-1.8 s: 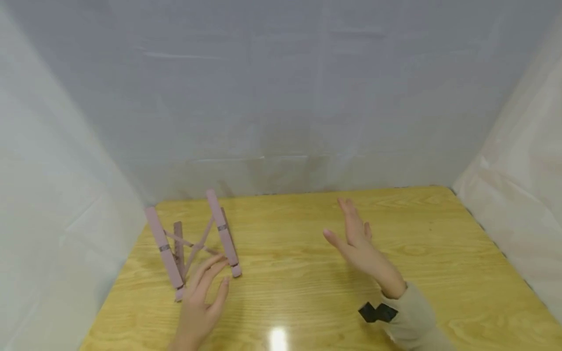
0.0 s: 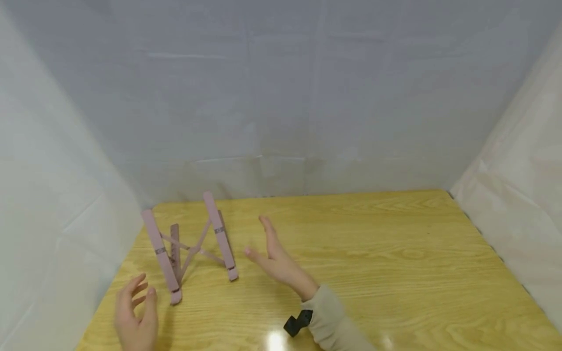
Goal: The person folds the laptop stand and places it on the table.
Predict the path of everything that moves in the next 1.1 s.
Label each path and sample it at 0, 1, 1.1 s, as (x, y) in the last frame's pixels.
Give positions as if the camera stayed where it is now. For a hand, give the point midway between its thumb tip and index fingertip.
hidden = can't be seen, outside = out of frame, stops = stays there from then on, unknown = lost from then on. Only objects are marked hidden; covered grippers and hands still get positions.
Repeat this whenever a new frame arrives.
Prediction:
left hand: (146, 278) (157, 278) (159, 278)
right hand: (248, 228) (235, 245) (233, 248)

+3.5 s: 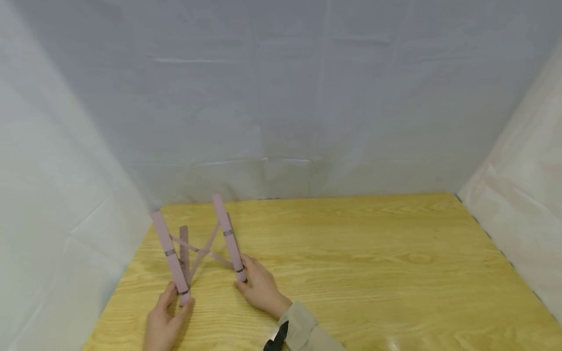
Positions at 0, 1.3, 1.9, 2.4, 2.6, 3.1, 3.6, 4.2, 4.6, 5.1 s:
pink folding laptop stand: (203, 253) (214, 251) (225, 248) (234, 245) (239, 244) (246, 242) (253, 240) (256, 239) (261, 238) (269, 237)
left hand: (179, 286) (190, 285) (201, 280) (209, 275) (213, 274) (220, 271) (226, 270) (230, 268) (234, 266) (241, 264)
right hand: (231, 264) (240, 265) (249, 263) (257, 261) (261, 261) (268, 259) (274, 259) (277, 258) (282, 258) (288, 258)

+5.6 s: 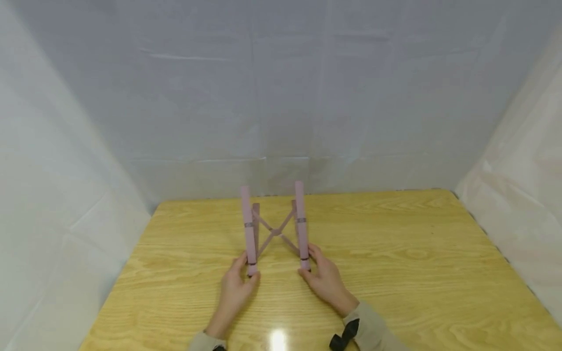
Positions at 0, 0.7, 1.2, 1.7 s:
pink folding laptop stand: (277, 232) (285, 231) (293, 230) (301, 229)
left hand: (248, 259) (257, 256) (266, 256) (273, 255)
right hand: (295, 253) (303, 252) (311, 252) (318, 252)

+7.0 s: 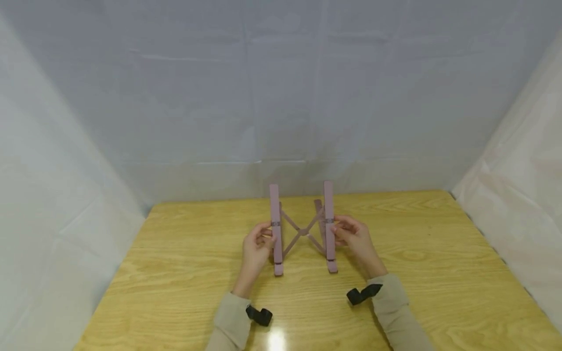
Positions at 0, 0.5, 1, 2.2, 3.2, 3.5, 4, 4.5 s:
left hand: (267, 230) (268, 230) (268, 229) (271, 232) (278, 233) (279, 233) (281, 234) (284, 235)
right hand: (324, 222) (324, 220) (324, 221) (320, 222) (315, 224) (313, 224) (310, 226) (305, 227)

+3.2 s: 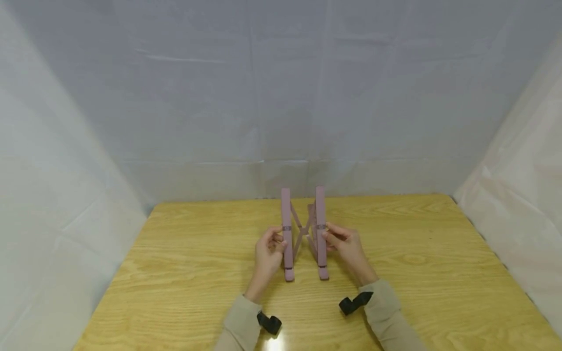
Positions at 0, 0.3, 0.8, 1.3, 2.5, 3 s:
right hand: (316, 226) (314, 226) (311, 227) (306, 229) (301, 229) (301, 231)

